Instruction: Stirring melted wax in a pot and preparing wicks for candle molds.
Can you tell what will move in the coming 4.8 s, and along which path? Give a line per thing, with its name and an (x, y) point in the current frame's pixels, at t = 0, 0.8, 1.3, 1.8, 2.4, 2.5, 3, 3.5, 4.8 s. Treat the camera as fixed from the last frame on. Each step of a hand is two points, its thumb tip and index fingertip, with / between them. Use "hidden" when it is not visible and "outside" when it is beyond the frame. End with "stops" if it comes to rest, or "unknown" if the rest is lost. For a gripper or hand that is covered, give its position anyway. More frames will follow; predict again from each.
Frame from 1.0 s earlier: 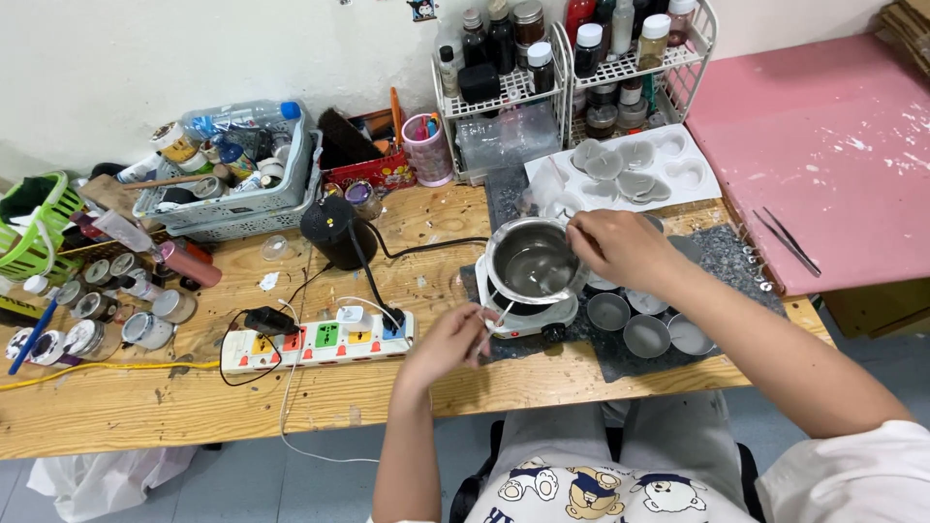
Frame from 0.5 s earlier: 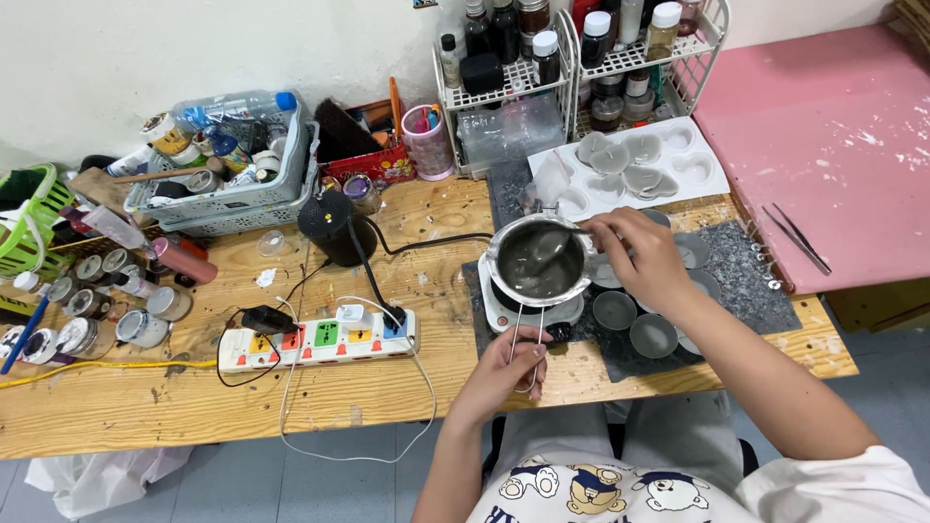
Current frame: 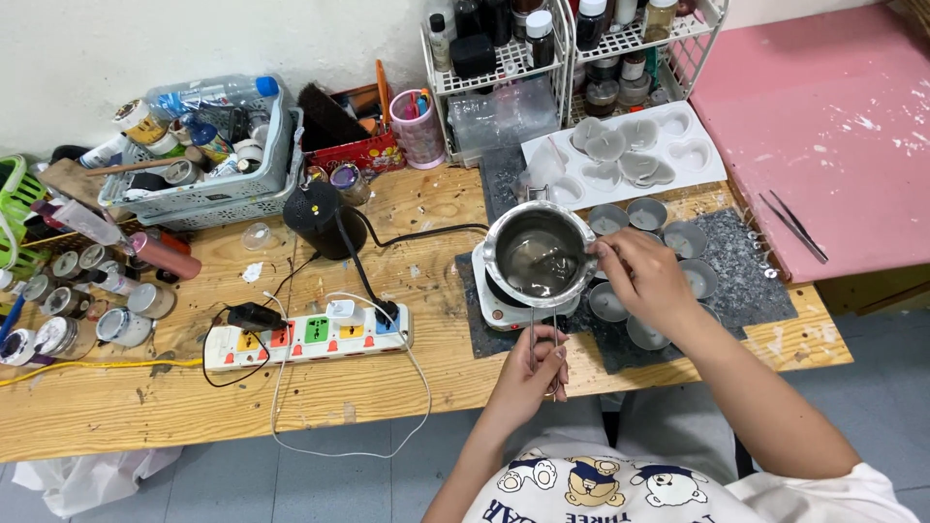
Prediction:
metal spoon: (578, 259) (579, 264) (578, 264) (572, 255) (569, 268) (572, 270) (562, 251) (561, 243) (570, 259)
left hand: (562, 350)/(563, 341) (559, 348)/(561, 342) (563, 350)/(564, 345) (558, 349)/(561, 344) (554, 353)/(558, 346) (553, 352)/(558, 346) (554, 354)/(558, 348) (546, 346)/(559, 348) (546, 333)/(576, 350)
right hand: (597, 251)/(594, 248) (607, 256)/(602, 252) (604, 246)/(595, 251) (601, 257)/(594, 249) (592, 261)/(585, 262) (598, 253)/(586, 256) (580, 267)/(573, 256) (582, 265)/(575, 250) (592, 260)/(585, 254)

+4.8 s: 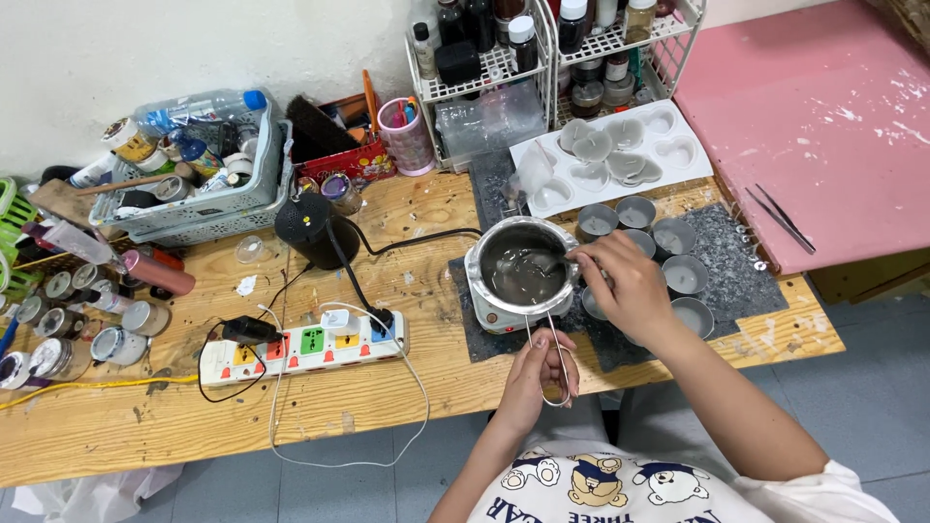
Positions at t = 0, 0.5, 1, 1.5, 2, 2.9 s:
metal spoon: (559, 260) (543, 273) (552, 254) (558, 267) (575, 263) (561, 273)
left hand: (539, 335)/(570, 350) (543, 334)/(571, 348) (544, 335)/(571, 350) (546, 337)/(568, 355) (548, 341)/(565, 349) (485, 346)/(553, 342)
right hand: (581, 261)/(574, 255) (564, 270)/(556, 264) (575, 259)/(569, 254) (580, 261)/(574, 257) (597, 253)/(589, 232) (632, 149)/(632, 149)

